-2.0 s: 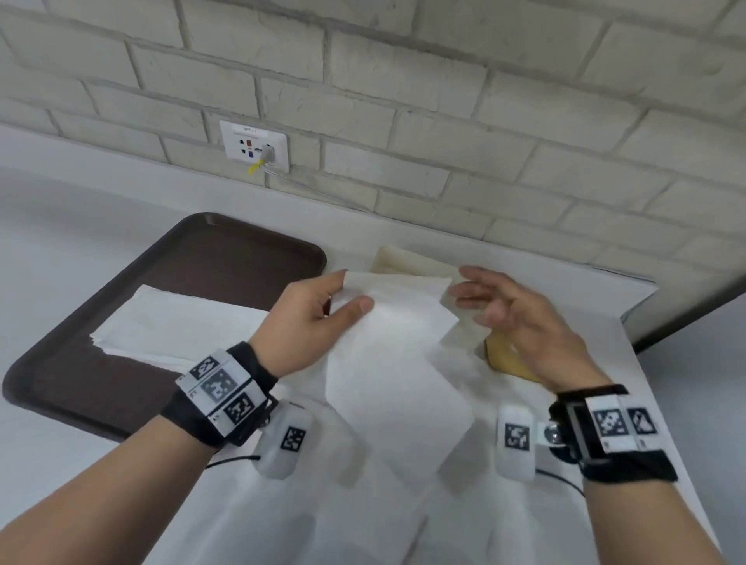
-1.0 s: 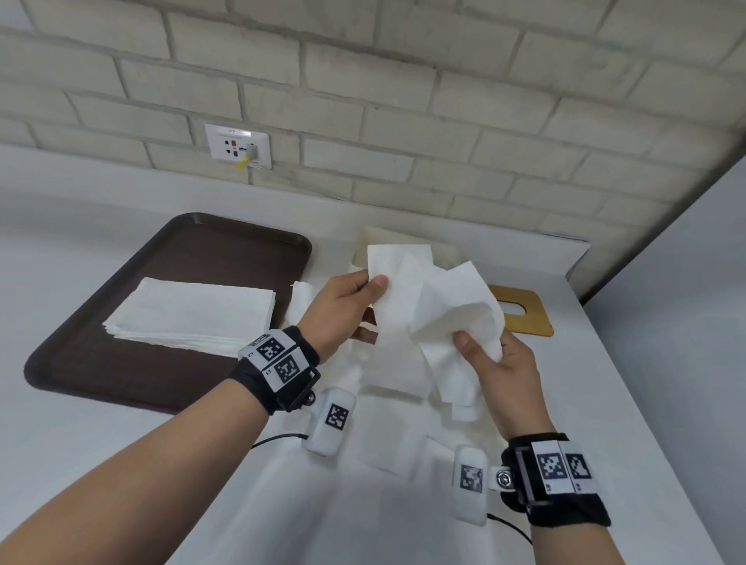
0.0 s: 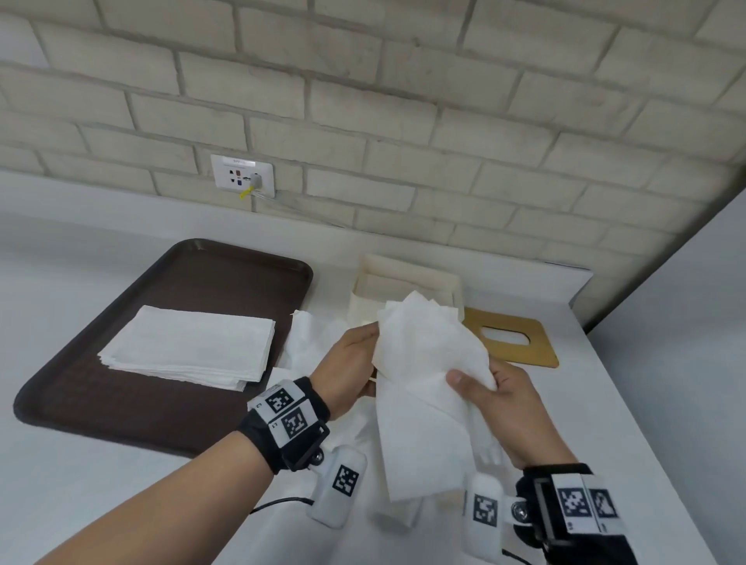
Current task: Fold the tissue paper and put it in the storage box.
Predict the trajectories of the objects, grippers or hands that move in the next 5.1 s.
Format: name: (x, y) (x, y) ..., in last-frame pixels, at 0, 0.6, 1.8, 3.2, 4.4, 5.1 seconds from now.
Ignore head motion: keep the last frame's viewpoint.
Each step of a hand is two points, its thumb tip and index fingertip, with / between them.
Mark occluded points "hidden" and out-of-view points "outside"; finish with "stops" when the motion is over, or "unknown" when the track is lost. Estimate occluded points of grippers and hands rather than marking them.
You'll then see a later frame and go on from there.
bunch of white tissues: (425, 390) (431, 386) (430, 373) (402, 349) (279, 429) (196, 330)
left hand: (384, 348)/(409, 352) (404, 327)/(419, 350) (391, 310)/(416, 320) (381, 316)/(398, 311) (263, 393)/(278, 384) (177, 305)/(175, 288)
right hand: (452, 370)/(447, 360) (464, 379)/(461, 368) (430, 377)/(436, 375) (517, 386)/(496, 365) (297, 331)/(312, 301) (317, 352)/(323, 348)

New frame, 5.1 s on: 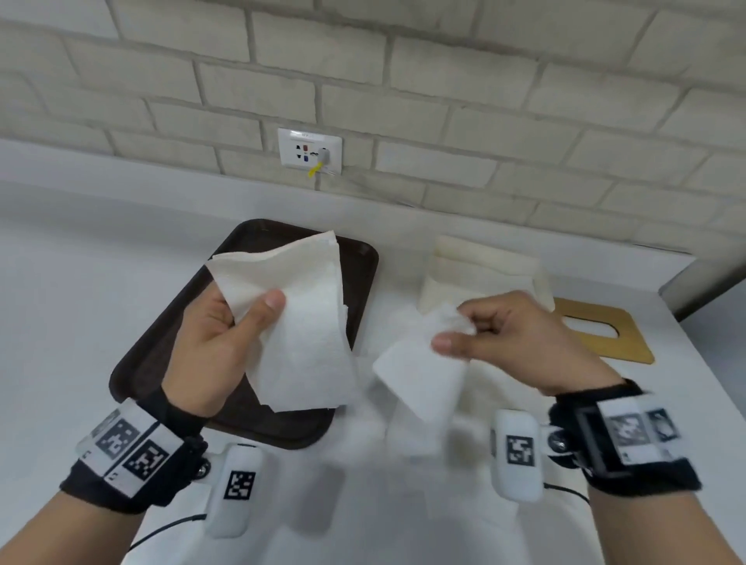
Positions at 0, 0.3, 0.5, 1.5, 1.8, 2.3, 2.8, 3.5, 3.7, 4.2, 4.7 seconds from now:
bunch of white tissues: (297, 320) (296, 331) (290, 335) (511, 379) (531, 387) (595, 396) (549, 382) (542, 365) (528, 379) (517, 376) (539, 407)
left hand: (278, 293)/(275, 275) (273, 302)/(275, 284) (274, 303)/(271, 287) (474, 294)/(494, 304) (501, 312)/(520, 321) (525, 313)/(545, 336) (555, 316)/(561, 319) (526, 347)/(533, 330) (515, 362)/(523, 349) (513, 379)/(509, 366) (497, 398)/(495, 393)
right hand: (428, 347)/(433, 343) (374, 399)/(377, 375) (386, 370)/(401, 361) (532, 348)/(543, 363) (563, 357)/(568, 396) (663, 370)/(646, 370) (573, 328)/(591, 366) (534, 387)/(552, 366) (525, 403)/(539, 384) (520, 422)/(537, 387) (573, 420)/(560, 403)

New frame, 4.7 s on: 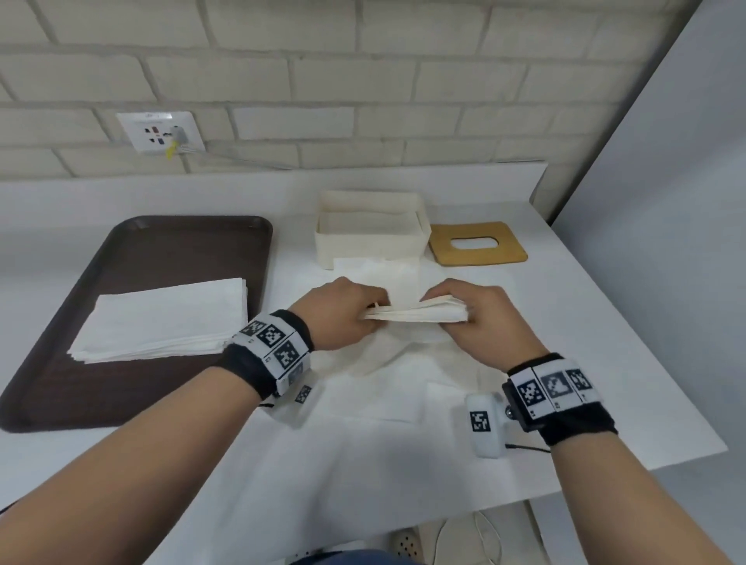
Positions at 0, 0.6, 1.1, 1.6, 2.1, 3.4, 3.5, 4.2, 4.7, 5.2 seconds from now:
bunch of white tissues: (414, 315) (414, 321) (420, 262) (402, 282) (435, 188) (368, 207) (362, 207) (360, 209) (356, 210) (337, 207)
bunch of loose white tissues: (385, 379) (385, 379) (385, 379) (385, 379) (385, 379) (385, 379) (385, 379) (385, 379) (385, 379) (373, 276)
left hand: (381, 318)/(382, 315) (359, 325)/(364, 309) (391, 269)/(398, 264) (389, 285)/(391, 279) (330, 351)/(305, 319) (394, 322)/(374, 315) (395, 331)/(371, 313) (385, 325)/(379, 314) (382, 314)/(376, 308) (334, 299)/(334, 286)
right hand: (440, 317)/(424, 305) (440, 335)/(435, 318) (421, 281)/(443, 242) (402, 310)/(407, 292) (453, 207)/(455, 194) (384, 204)/(375, 192) (385, 203)/(375, 196) (381, 206)/(370, 202) (395, 220)/(387, 228) (411, 218)/(403, 211)

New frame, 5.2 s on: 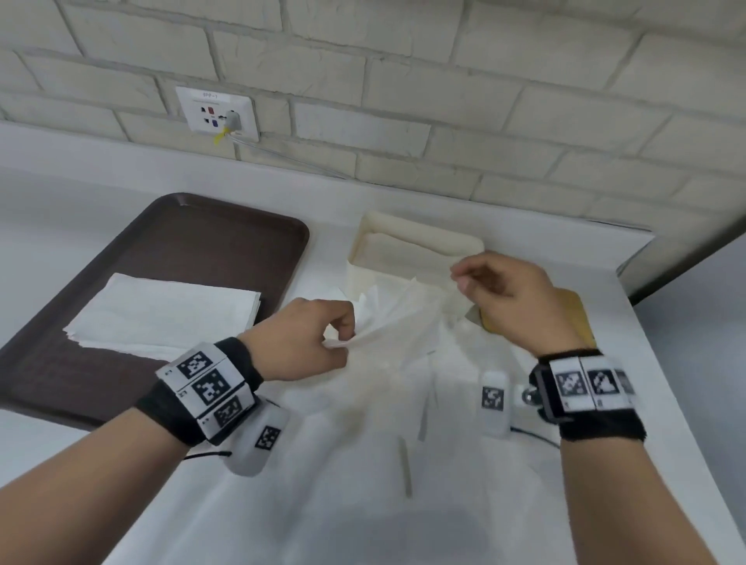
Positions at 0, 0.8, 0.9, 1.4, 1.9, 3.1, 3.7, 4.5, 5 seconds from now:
bunch of loose white tissues: (396, 338) (396, 343) (392, 343) (401, 338) (435, 316) (337, 381) (415, 351) (553, 377) (424, 375)
left hand: (342, 355)/(344, 343) (340, 351)/(335, 341) (340, 341)/(334, 336) (332, 304)/(310, 325) (310, 331)/(314, 318) (311, 293)/(309, 288) (307, 344)/(329, 346) (355, 326)/(333, 349) (369, 292)/(403, 286)
right hand: (461, 282)/(453, 273) (408, 353)/(413, 338) (412, 353)/(421, 332) (468, 310)/(471, 306) (528, 282)/(522, 270) (362, 381)/(371, 412) (443, 392)/(445, 338) (653, 403)/(586, 363) (474, 360)/(466, 335)

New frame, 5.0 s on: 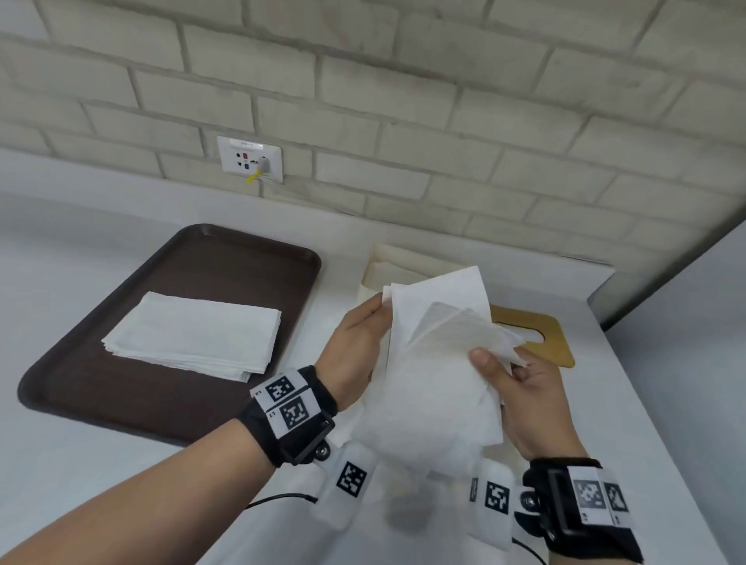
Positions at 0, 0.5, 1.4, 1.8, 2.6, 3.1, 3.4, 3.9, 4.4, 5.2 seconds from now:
bunch of loose white tissues: (437, 373) (424, 371) (420, 369) (413, 373) (443, 372) (433, 384) (433, 382) (421, 389) (426, 367) (438, 379)
left hand: (391, 303)/(420, 298) (392, 303)/(415, 305) (384, 306)/(410, 302) (389, 288)/(415, 300) (383, 294)/(400, 300) (408, 317)/(415, 343) (405, 320)/(413, 348) (417, 333)/(421, 343) (396, 313)/(419, 313) (387, 306)/(411, 298)
right hand: (482, 352)/(471, 338) (464, 354)/(458, 343) (457, 369)/(450, 354) (452, 370)/(446, 352) (534, 385)/(519, 362) (490, 376)/(482, 360) (489, 380)/(477, 362) (473, 380)/(470, 367) (477, 413)/(474, 409) (481, 377)/(494, 352)

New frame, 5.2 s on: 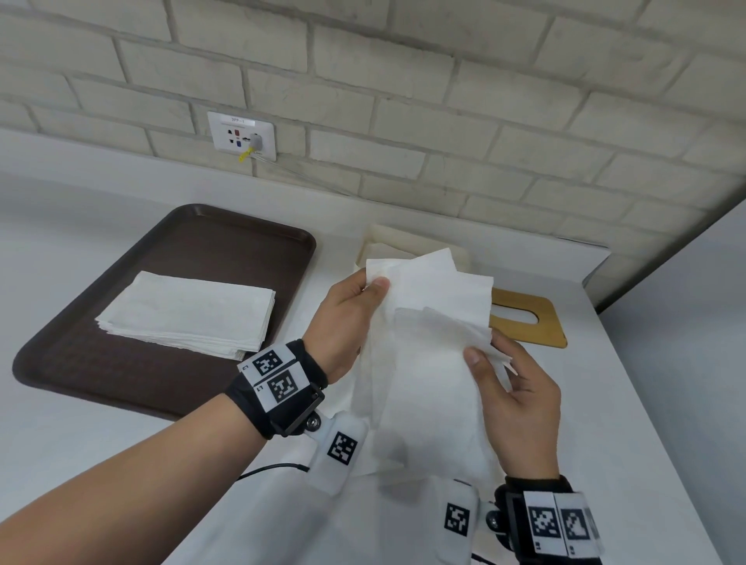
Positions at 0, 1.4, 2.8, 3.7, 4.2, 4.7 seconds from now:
bunch of loose white tissues: (429, 355) (390, 337) (391, 337) (395, 335) (417, 338) (424, 339)
left hand: (380, 284)/(404, 275) (357, 268)/(379, 266) (357, 291)/(374, 286) (375, 274)/(377, 268) (382, 279)/(397, 283) (382, 304)/(403, 307)
right hand: (472, 353)/(485, 329) (413, 334)/(417, 321) (427, 325)/(424, 312) (421, 341)/(418, 332) (472, 341)/(473, 319) (468, 298)/(468, 294)

